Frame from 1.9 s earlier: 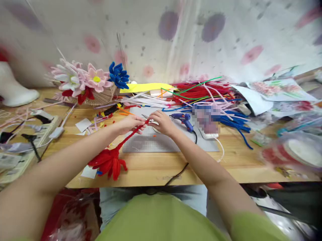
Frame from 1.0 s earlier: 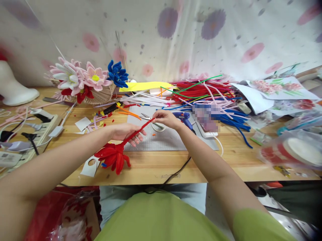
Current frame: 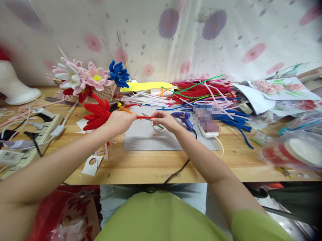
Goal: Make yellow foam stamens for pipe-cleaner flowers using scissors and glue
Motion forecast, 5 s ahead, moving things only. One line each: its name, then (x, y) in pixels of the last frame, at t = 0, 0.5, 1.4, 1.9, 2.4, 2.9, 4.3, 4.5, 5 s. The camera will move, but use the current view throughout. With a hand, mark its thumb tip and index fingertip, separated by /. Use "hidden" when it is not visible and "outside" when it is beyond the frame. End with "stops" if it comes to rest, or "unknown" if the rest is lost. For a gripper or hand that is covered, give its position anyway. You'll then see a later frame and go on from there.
red pipe-cleaner flower: (101, 114) (102, 112) (101, 118) (100, 118) (97, 119) (100, 117) (102, 118) (102, 118) (107, 105)
left hand: (133, 119)/(132, 119) (132, 119)/(133, 121) (129, 124)/(131, 125) (127, 123)/(129, 125) (125, 123)/(126, 125) (128, 127)/(128, 126) (132, 125)/(129, 126) (130, 125)/(129, 126) (140, 127)/(141, 125)
right hand: (150, 120)/(152, 118) (148, 117)/(151, 118) (145, 122)/(148, 122) (143, 121)/(146, 121) (143, 122)/(144, 124) (144, 127)/(145, 130) (145, 125)/(146, 127) (146, 125)/(146, 127) (146, 118)/(149, 122)

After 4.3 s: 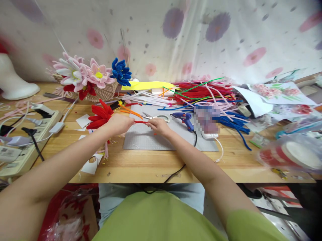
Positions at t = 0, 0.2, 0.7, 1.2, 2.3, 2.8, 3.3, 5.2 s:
red pipe-cleaner flower: (103, 116) (103, 116) (108, 103) (110, 104) (115, 104) (119, 101) (119, 99) (144, 118)
left hand: (133, 124)/(130, 125) (131, 124)/(130, 125) (141, 126)/(142, 124) (118, 107)/(124, 109) (118, 111)/(125, 113) (119, 108)/(127, 113) (119, 106)/(126, 110) unknown
right hand: (146, 124)/(147, 127) (147, 125)/(147, 126) (148, 118)/(150, 122) (146, 122)/(148, 125) (149, 124)/(150, 126) (147, 126)/(148, 128) (145, 127)/(146, 129) (151, 117)/(149, 111)

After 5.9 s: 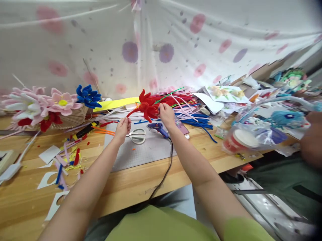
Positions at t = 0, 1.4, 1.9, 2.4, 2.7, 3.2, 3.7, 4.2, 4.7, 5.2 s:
red pipe-cleaner flower: (146, 107) (166, 88) (143, 100) (101, 110) (101, 114) (81, 123) (45, 145) (55, 143) (50, 138) (56, 151)
left hand: (129, 115)/(129, 122) (151, 98)/(152, 103) (119, 106)/(122, 113) (114, 124)/(116, 131) (110, 126)/(115, 130) (104, 130)/(104, 133) (77, 134)/(79, 133) (83, 134)/(83, 133) (87, 133)/(85, 132) (92, 135)/(88, 135)
right hand: (160, 102)/(159, 110) (200, 127)/(198, 131) (197, 126)/(197, 129) (179, 117)/(179, 121) (145, 130)/(147, 131) (140, 136)/(142, 138) (141, 136)/(143, 138) (142, 135)/(142, 138) stops

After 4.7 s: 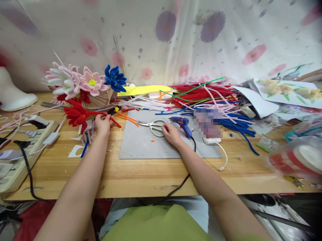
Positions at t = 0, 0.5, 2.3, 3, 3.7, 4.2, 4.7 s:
red pipe-cleaner flower: (80, 114) (83, 128) (114, 98) (110, 102) (114, 106) (121, 109) (129, 112)
blue hot glue gun: (182, 123) (182, 123) (186, 120) (204, 123) (198, 122) stops
smartphone: (208, 125) (208, 125) (208, 125) (224, 121) (226, 122) (223, 122) (223, 122)
white power bank with cable: (212, 140) (212, 140) (212, 140) (231, 136) (228, 136) stops
left hand: (110, 116)/(107, 114) (114, 118)/(111, 118) (134, 117)/(132, 114) (130, 120)/(127, 118) (111, 119)/(111, 116) unknown
right hand: (163, 128)/(162, 130) (161, 129)/(160, 131) (181, 123)/(183, 120) (198, 126)/(199, 123) (192, 126)/(196, 123) (181, 122)/(181, 116) (159, 128)/(158, 122)

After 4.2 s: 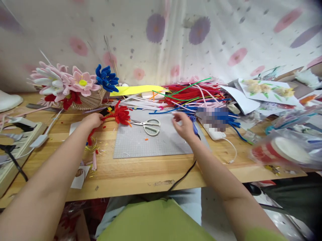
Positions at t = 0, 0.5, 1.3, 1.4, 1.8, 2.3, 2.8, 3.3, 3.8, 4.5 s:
red pipe-cleaner flower: (114, 109) (122, 112) (122, 112) (124, 113) (119, 109) stops
white-handled scissors: (147, 126) (149, 125) (155, 121) (156, 121) (155, 120) (155, 120) (152, 122) (153, 120) stops
right hand: (173, 120)/(173, 115) (152, 127)/(151, 121) (159, 123)/(159, 118) (158, 123)/(159, 119) (158, 122)/(158, 119) (158, 122)/(158, 118) (156, 123)/(156, 120) (156, 118)/(158, 123) (152, 124)/(151, 124) (148, 124)/(146, 124)

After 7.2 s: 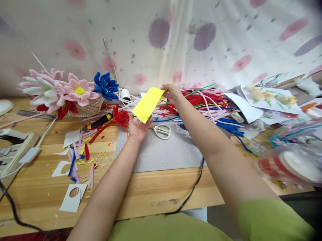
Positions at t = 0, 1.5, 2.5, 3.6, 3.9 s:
large yellow foam strip: (148, 104) (151, 91) stops
right hand: (163, 86)/(164, 86) (157, 102)/(156, 96) (146, 139)/(148, 127) (155, 131)/(157, 126) (162, 133)/(161, 127)

